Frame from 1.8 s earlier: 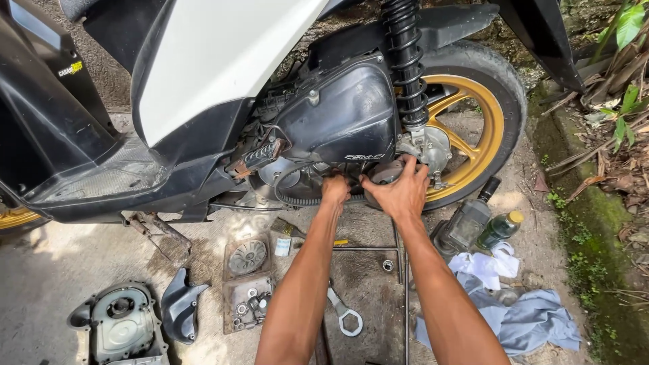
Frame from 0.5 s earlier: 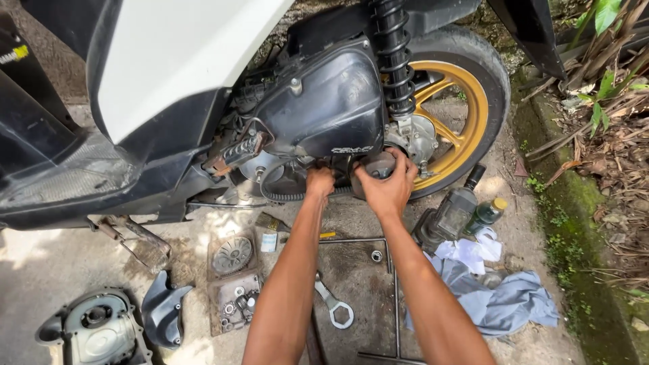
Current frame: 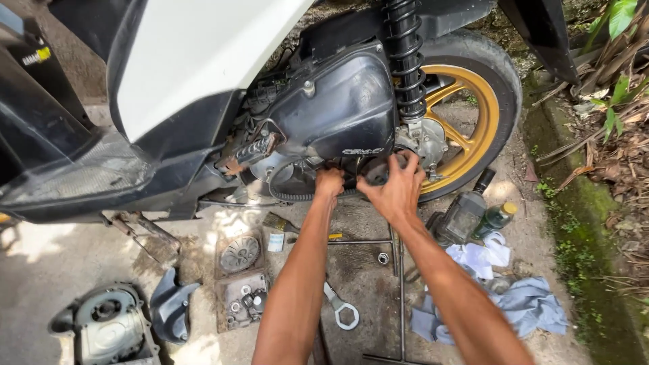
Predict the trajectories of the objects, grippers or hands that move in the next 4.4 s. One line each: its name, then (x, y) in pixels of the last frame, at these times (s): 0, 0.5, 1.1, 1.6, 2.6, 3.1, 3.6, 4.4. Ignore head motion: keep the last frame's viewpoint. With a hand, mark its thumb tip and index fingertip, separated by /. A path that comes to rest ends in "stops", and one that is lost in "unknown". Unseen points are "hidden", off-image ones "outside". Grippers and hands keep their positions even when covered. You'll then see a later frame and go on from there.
round metal clutch pulley assembly: (381, 175) (385, 189) (388, 184) (391, 187) (391, 187) (392, 187) (390, 187) (390, 181)
left hand: (336, 170)/(343, 176) (333, 169)/(342, 178) (358, 179)/(357, 183) (363, 175)/(358, 181) (363, 176)/(354, 178) (368, 180)/(365, 186) (372, 170)/(357, 183) (373, 163)/(353, 186)
right hand: (362, 180)/(388, 160) (418, 176)/(421, 170) (415, 177)/(415, 170) (414, 186)/(416, 175) (415, 186)/(416, 172) (416, 186)/(418, 172) (413, 188)/(415, 173) (395, 157)/(408, 169)

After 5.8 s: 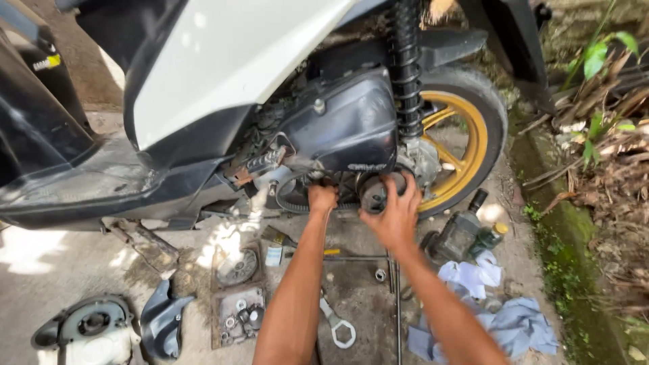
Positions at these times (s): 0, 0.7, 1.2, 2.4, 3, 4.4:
left hand: (332, 185)/(337, 185) (328, 179)/(335, 187) (328, 179)/(336, 187) (326, 181)/(332, 189) (328, 179)/(336, 189) (363, 185)/(361, 193)
right hand: (363, 213)/(382, 176) (357, 197)/(390, 169) (358, 193)/(392, 167) (357, 196)/(391, 168) (361, 194)/(396, 169) (405, 190)/(409, 180)

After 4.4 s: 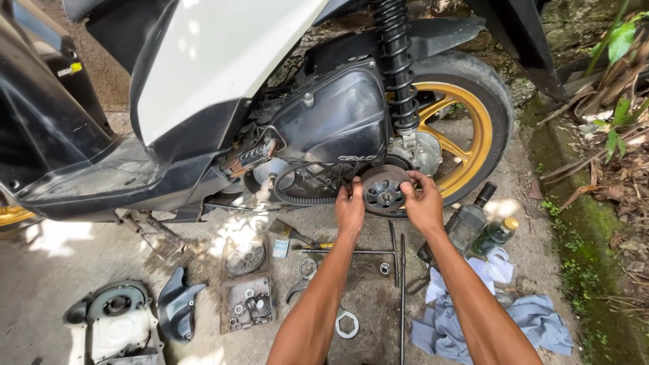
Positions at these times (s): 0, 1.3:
right hand: (401, 185)/(406, 175) (408, 172)/(405, 178)

